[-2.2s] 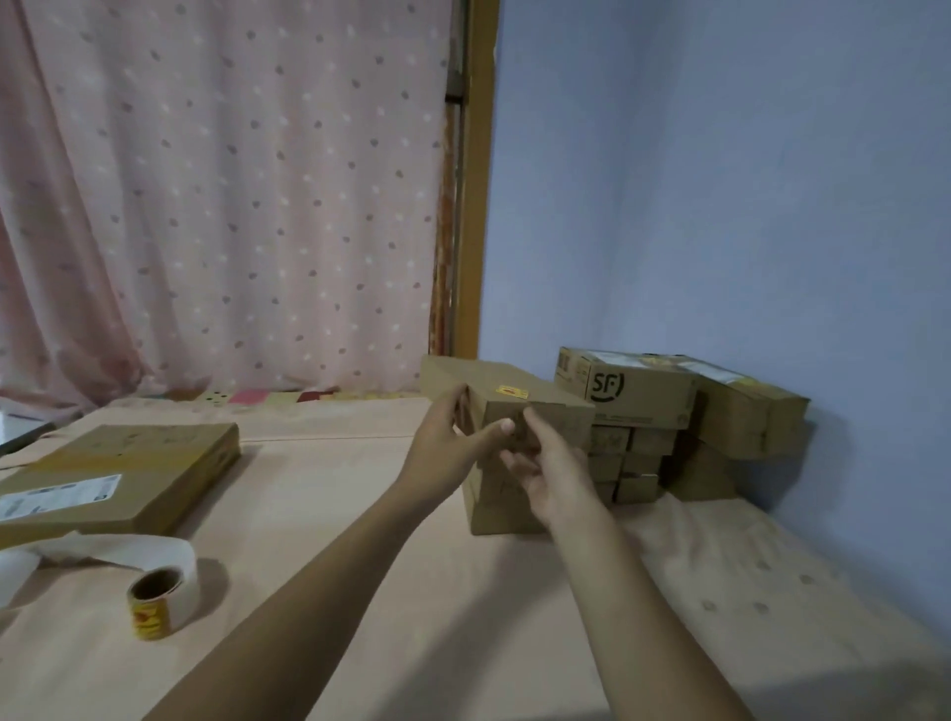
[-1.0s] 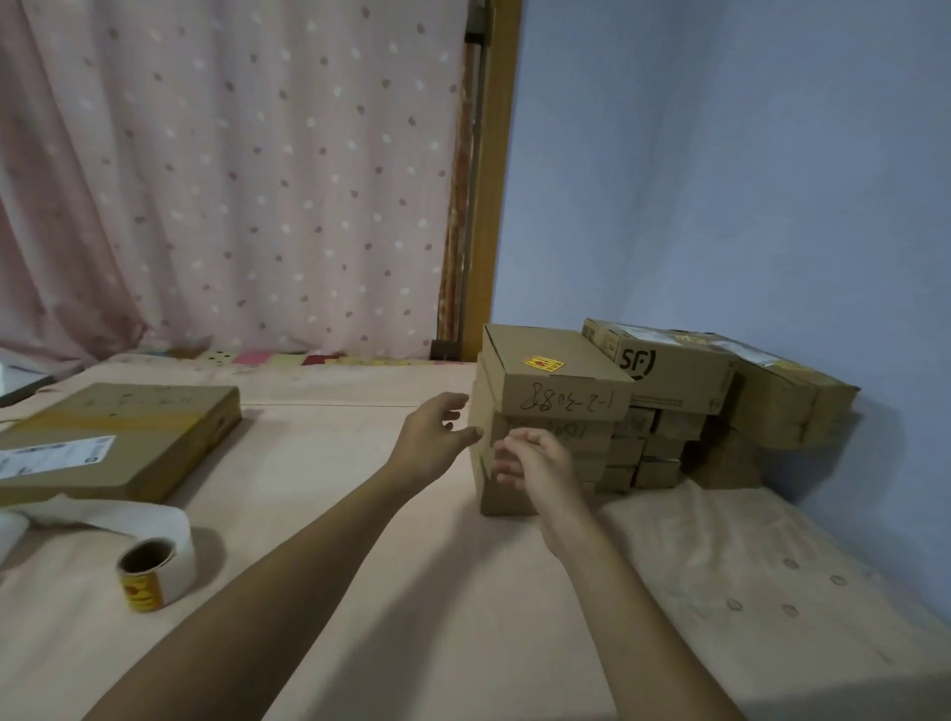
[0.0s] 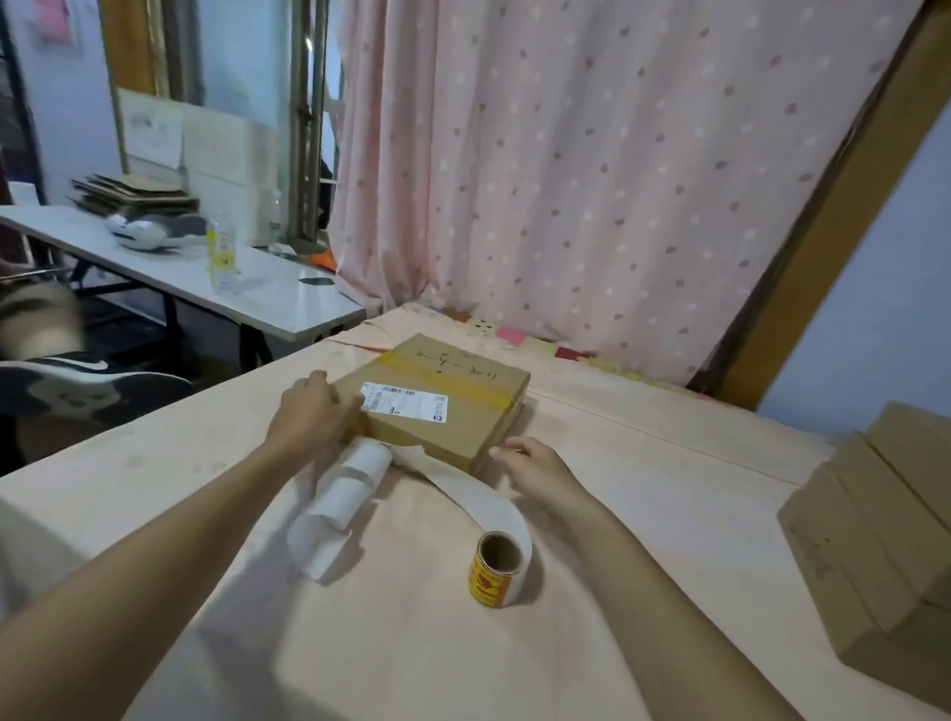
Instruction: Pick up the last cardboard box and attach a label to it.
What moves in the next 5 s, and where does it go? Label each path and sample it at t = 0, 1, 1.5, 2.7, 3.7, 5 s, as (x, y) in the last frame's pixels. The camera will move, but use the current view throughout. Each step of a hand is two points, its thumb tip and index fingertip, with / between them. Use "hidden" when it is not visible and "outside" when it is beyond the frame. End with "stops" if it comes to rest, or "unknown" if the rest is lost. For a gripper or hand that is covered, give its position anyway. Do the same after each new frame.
flat cardboard box with yellow tape: (431, 398) (522, 362) (628, 443) (705, 596) (774, 641) (774, 641)
roll of yellow labels with backing strip: (495, 569) (495, 569) (495, 569) (486, 566) (515, 553) (588, 549)
left hand: (358, 394)/(323, 384) (450, 400)/(416, 393) (566, 512)/(521, 490) (493, 610)/(489, 595) (499, 581)/(518, 577) (603, 591)/(604, 607)
right hand: (492, 447)/(497, 443) (591, 439)/(606, 407) (743, 559)/(742, 545) (878, 702)/(839, 713) (632, 665)/(619, 620) (629, 590)/(641, 566)

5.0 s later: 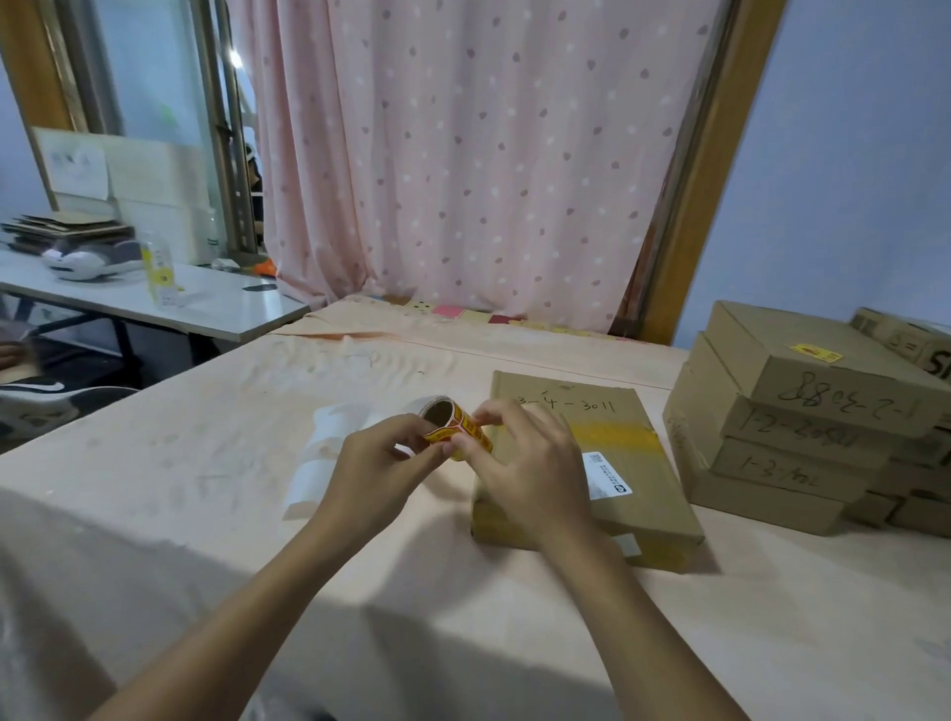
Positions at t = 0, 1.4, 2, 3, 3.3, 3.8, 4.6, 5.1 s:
flat cardboard box with yellow tape: (591, 464) (591, 464) (591, 464) (591, 464) (582, 472) (572, 379) outside outside
roll of yellow labels with backing strip: (450, 425) (434, 453) (409, 466) (409, 466) (409, 466) hidden hidden hidden
yellow and red fragile label: hidden (618, 469) (640, 485) (631, 489) (631, 495) (627, 410) outside outside
left hand: (451, 443)/(448, 450) (448, 457)/(450, 456) (626, 538)/(629, 506) (514, 470)/(490, 452) (511, 475)/(494, 483) (468, 419)/(468, 416) (838, 189)/(721, 222) outside/(894, 263)
right hand: (461, 433)/(477, 422) (637, 465)/(636, 450) (648, 496)/(641, 469) (640, 509)/(634, 481) (652, 508)/(669, 507) (662, 444)/(685, 414) outside outside

